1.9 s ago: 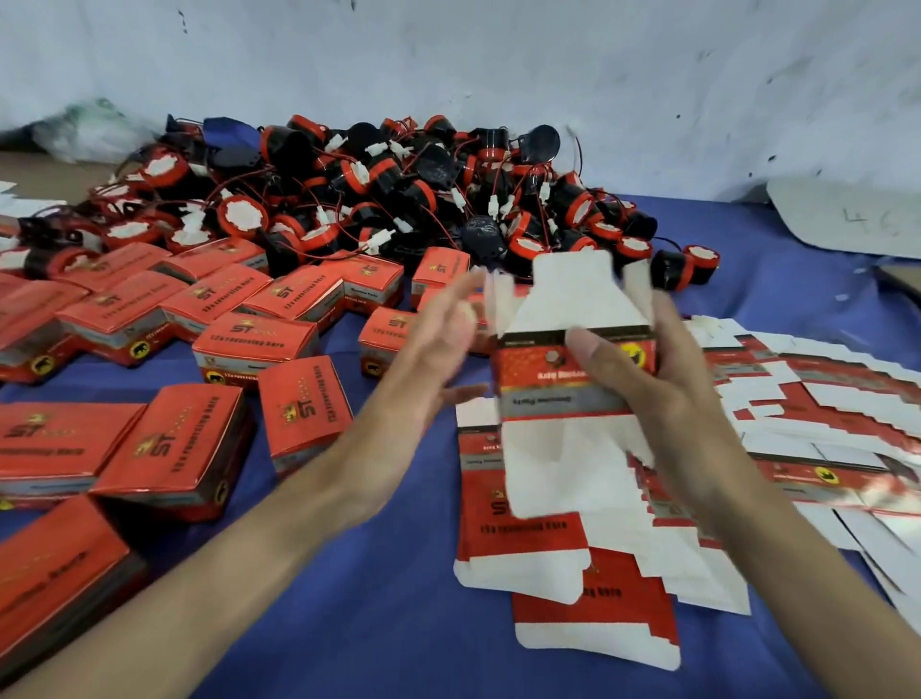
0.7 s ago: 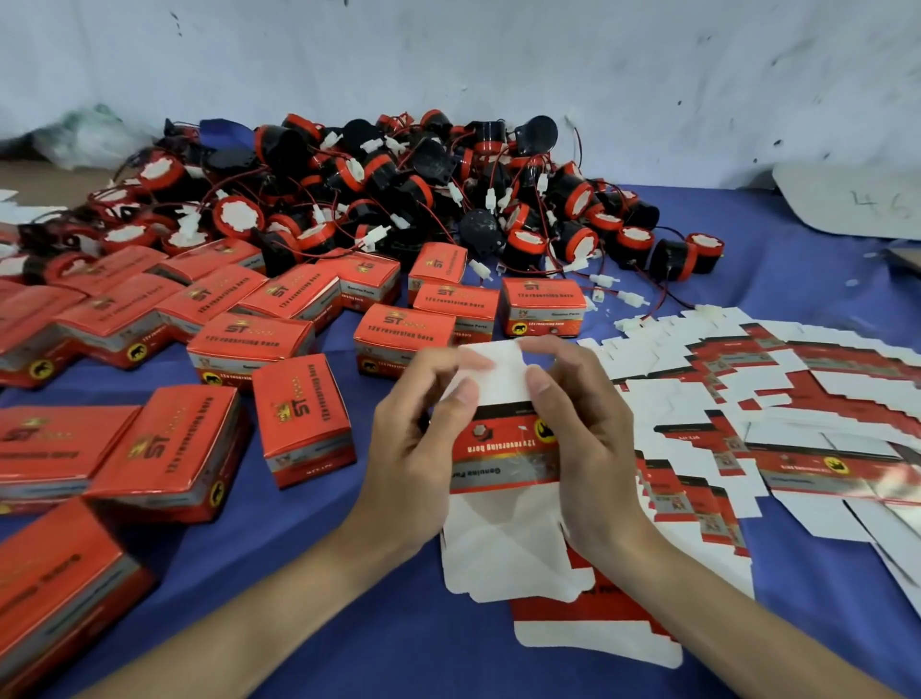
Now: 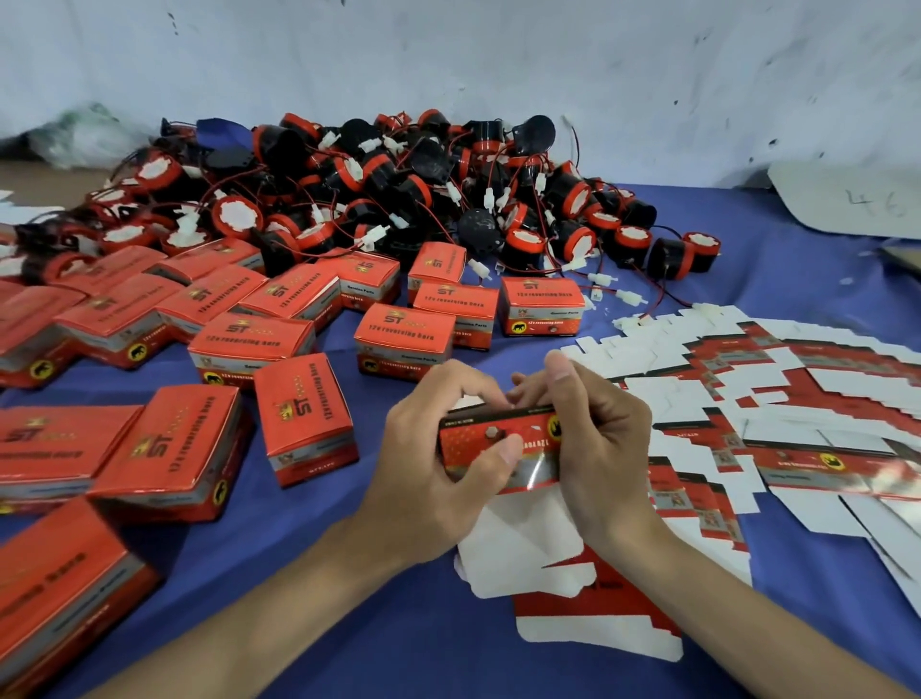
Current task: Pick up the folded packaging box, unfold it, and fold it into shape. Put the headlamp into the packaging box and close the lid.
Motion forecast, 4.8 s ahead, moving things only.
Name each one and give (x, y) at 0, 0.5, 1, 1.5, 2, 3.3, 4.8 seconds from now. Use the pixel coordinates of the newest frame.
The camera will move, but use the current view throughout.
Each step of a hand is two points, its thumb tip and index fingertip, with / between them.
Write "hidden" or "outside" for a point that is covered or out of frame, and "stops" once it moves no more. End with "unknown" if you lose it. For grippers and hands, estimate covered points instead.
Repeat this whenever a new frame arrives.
red cardboard packaging box: (501, 447) (515, 381) (492, 379) (442, 368) (443, 370) (448, 370) (465, 384)
black and red wired headlamp: (524, 246) (524, 246) (524, 246) (516, 243) (536, 226) (559, 346) (468, 392)
left hand: (517, 422)/(512, 408) (517, 407)/(496, 324) (506, 387)/(434, 269) (406, 364)/(361, 276) (411, 363)/(365, 284) (415, 365)/(398, 305) (474, 365)/(452, 329)
right hand: (549, 354)/(521, 411) (512, 373)/(473, 391) (517, 441)/(472, 422) (499, 244)/(519, 213) (510, 248)/(528, 230) (540, 364)/(558, 293) (487, 362)/(466, 347)

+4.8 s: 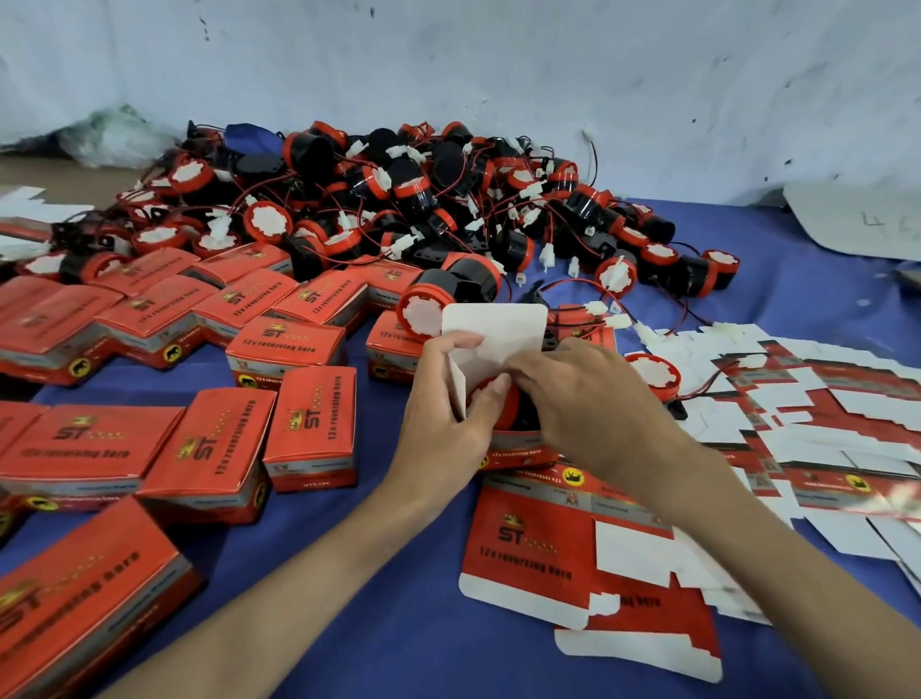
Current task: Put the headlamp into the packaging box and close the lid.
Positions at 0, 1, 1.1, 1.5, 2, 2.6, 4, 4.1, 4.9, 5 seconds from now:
red cardboard packaging box: (501, 396) (504, 400) (496, 397) (492, 397) (493, 397) (492, 398) (527, 430) (517, 429) (520, 441) (519, 436)
black and red wired headlamp: (507, 405) (500, 412) (495, 416) (468, 417) (473, 424) hidden hidden hidden hidden hidden
left hand: (510, 378)/(490, 342) (543, 419)/(489, 345) (542, 429)/(490, 349) (533, 428)/(491, 342) (541, 438)/(488, 342) (450, 356)/(489, 341) (506, 420)/(511, 383) (511, 436)/(510, 384) (524, 446)/(520, 381) (523, 446)/(519, 381)
right hand: (521, 375)/(499, 359) (498, 345)/(486, 350) (477, 362)/(465, 361) (462, 400)/(468, 420) (454, 397)/(473, 413) (446, 412)/(429, 417) (522, 437)/(523, 395) (540, 423)/(545, 386) (560, 468)/(534, 395) (560, 464)/(533, 394)

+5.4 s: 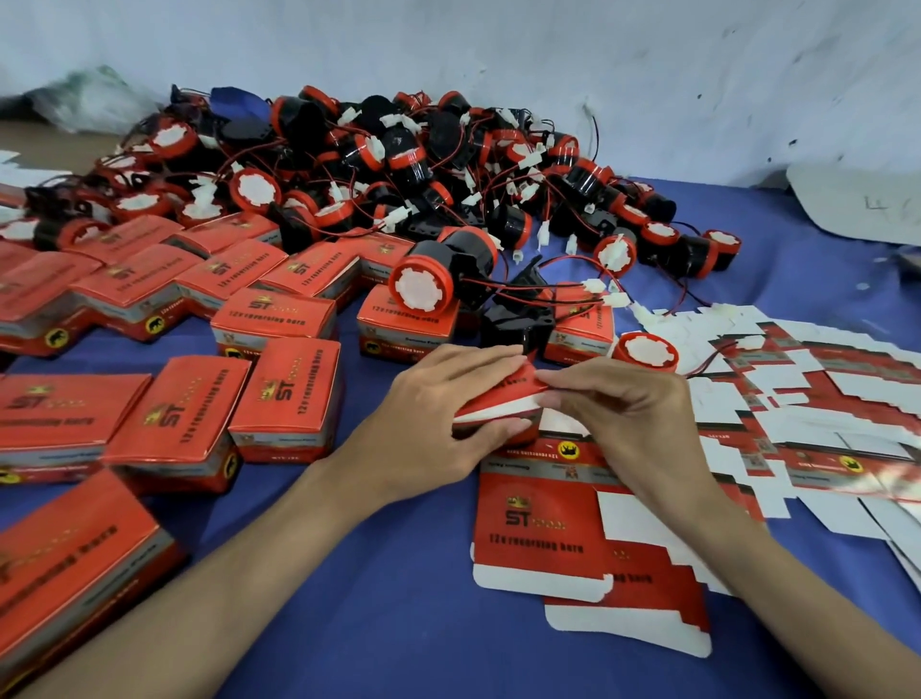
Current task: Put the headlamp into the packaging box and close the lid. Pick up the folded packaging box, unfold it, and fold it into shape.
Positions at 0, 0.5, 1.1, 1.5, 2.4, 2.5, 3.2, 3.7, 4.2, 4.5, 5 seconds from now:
red cardboard packaging box: (501, 401) (491, 412) (327, 398) (370, 385) stops
red cardboard packaging box: (547, 512) (547, 512) (547, 512) (571, 455) (550, 382) (558, 375) (578, 486) (578, 424) (574, 435) (571, 439) (576, 431)
left hand: (525, 419)/(517, 351) (526, 422)/(524, 367) (419, 390)/(419, 371) (522, 381)/(539, 368) (510, 362)/(540, 356) (527, 375)/(532, 364) (501, 411)/(561, 410) (541, 367)/(505, 314) (517, 340)/(520, 341) (553, 386)/(559, 364) (518, 358)/(518, 326)
right hand: (543, 392)/(535, 365) (535, 397)/(530, 395) (502, 578)/(510, 397) (486, 494)/(499, 495) (631, 323)/(586, 329) (688, 292)/(629, 284) (531, 435)/(547, 382) (595, 329)/(591, 338) (578, 369)/(590, 337) (578, 364)/(560, 339) (565, 367)/(564, 309)

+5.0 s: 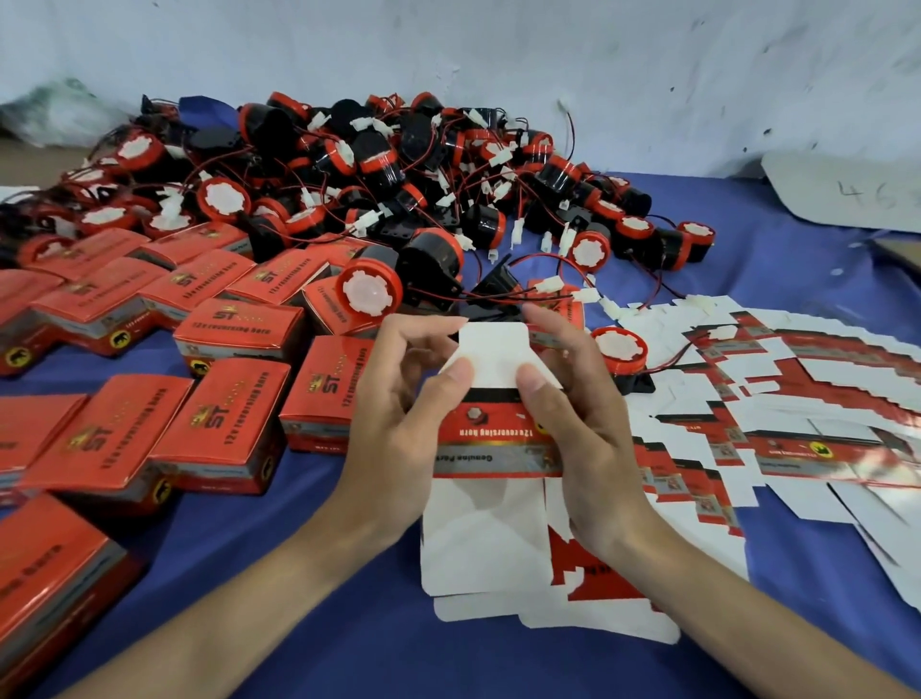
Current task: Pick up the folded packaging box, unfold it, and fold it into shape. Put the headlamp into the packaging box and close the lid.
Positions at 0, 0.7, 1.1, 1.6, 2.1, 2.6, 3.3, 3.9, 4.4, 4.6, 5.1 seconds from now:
red cardboard packaging box: (494, 432) (495, 451) (502, 405) (519, 367) (502, 356) (470, 381) (490, 394) (492, 391) (482, 379) (477, 379) (481, 390)
black and red wired headlamp: (619, 356) (619, 356) (619, 356) (619, 356) (619, 356) (611, 354) (478, 364) (485, 404) (452, 415) (451, 414) hidden
left hand: (469, 359)/(471, 326) (478, 380)/(489, 412) (513, 390)/(506, 343) (523, 404)/(517, 320) (508, 408)/(426, 276) (442, 372)/(429, 328) (460, 401)/(477, 344) (526, 404)/(466, 356) (521, 429)/(466, 352) (521, 425)/(472, 349) (452, 364)/(470, 345)
right hand: (517, 366)/(515, 308) (523, 378)/(495, 397) (571, 330)/(574, 344) (506, 376)/(477, 379) (515, 441)/(493, 419) (574, 370)/(625, 316) (492, 394)/(483, 310) (575, 355)/(586, 356) (444, 386)/(439, 356) (451, 409)/(450, 423) (437, 424)/(439, 435)

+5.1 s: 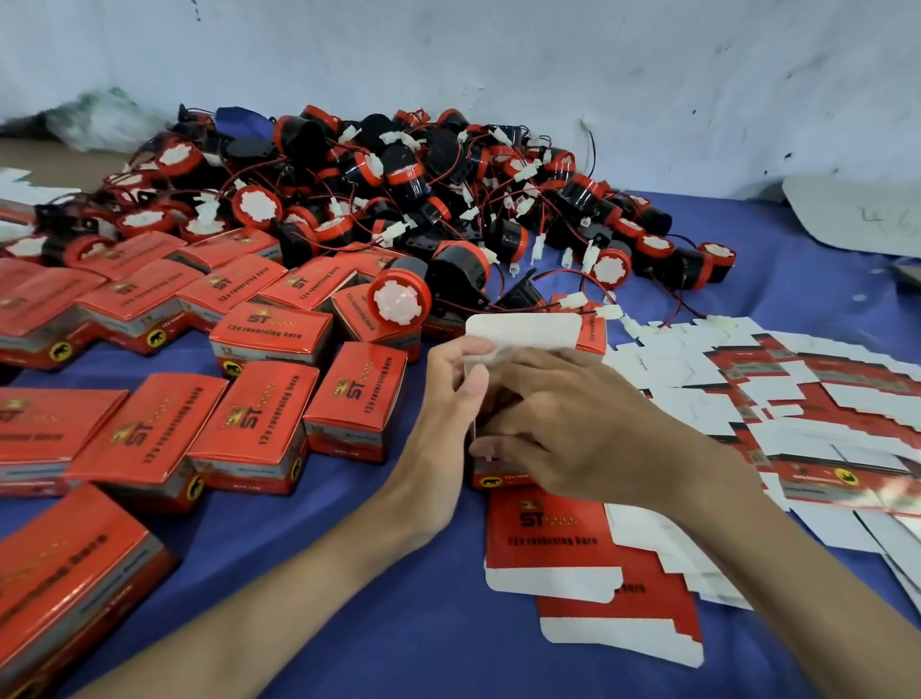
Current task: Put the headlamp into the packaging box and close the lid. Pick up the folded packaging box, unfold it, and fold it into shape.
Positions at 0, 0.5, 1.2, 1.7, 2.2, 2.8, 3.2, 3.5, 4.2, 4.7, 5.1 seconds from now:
red cardboard packaging box: (521, 404) (521, 404) (536, 433) (554, 451) (539, 447) (456, 358) (438, 361) stops
red cardboard packaging box: (551, 533) (551, 533) (551, 533) (551, 533) (551, 533) (551, 533) (561, 500) (581, 468) (629, 366) (569, 432) (563, 461)
left hand: (482, 376)/(499, 358) (490, 366)/(500, 349) (539, 407)/(519, 386) (527, 442)/(540, 389) (549, 461)/(538, 385) (433, 392)/(437, 319) (539, 442)/(550, 396) (484, 370)/(513, 364) (499, 356)/(478, 303) (515, 411)/(538, 372) (516, 447)/(536, 415)
right hand: (465, 434)/(463, 446) (478, 435)/(481, 445) (570, 385)/(547, 354) (553, 444)/(553, 395) (544, 452)/(530, 414) (525, 574)/(512, 426) (505, 585)/(491, 452) (525, 523)/(510, 498) (802, 313)/(751, 353) (647, 360)/(617, 351) (647, 326)/(636, 291)

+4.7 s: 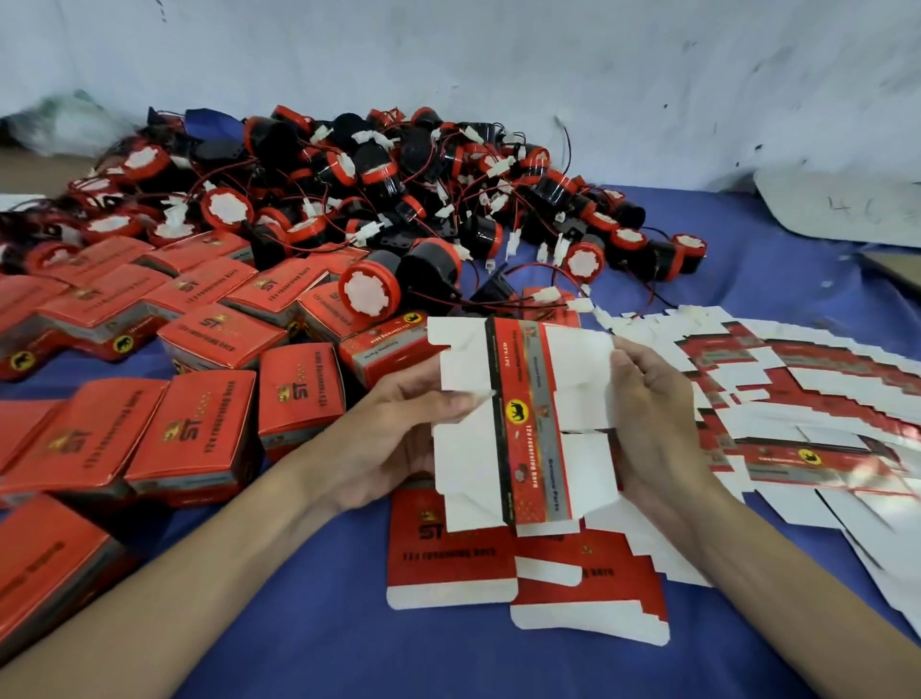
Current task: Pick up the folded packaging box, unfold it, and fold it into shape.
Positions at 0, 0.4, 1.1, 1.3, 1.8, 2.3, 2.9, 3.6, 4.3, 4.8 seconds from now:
red cardboard packaging box: (525, 421) (516, 449) (609, 410) (562, 413) (510, 429) (508, 440) (504, 444) (503, 451) (510, 377) (529, 389)
left hand: (482, 404)/(504, 364) (486, 440)/(504, 407) (497, 344)/(521, 337) (547, 415)/(500, 297) (485, 388)/(456, 356) (491, 379)/(520, 345) (478, 376)/(515, 337) (488, 396)/(489, 423) (507, 391)/(501, 315) unknown
right hand: (615, 350)/(585, 342) (609, 316)/(599, 282) (579, 335)/(636, 324) (550, 334)/(579, 328) (532, 384)/(548, 362) (522, 370)/(515, 339) (524, 383)/(513, 362) (527, 391)/(515, 422) (497, 388)/(472, 395) (508, 400)/(498, 378)

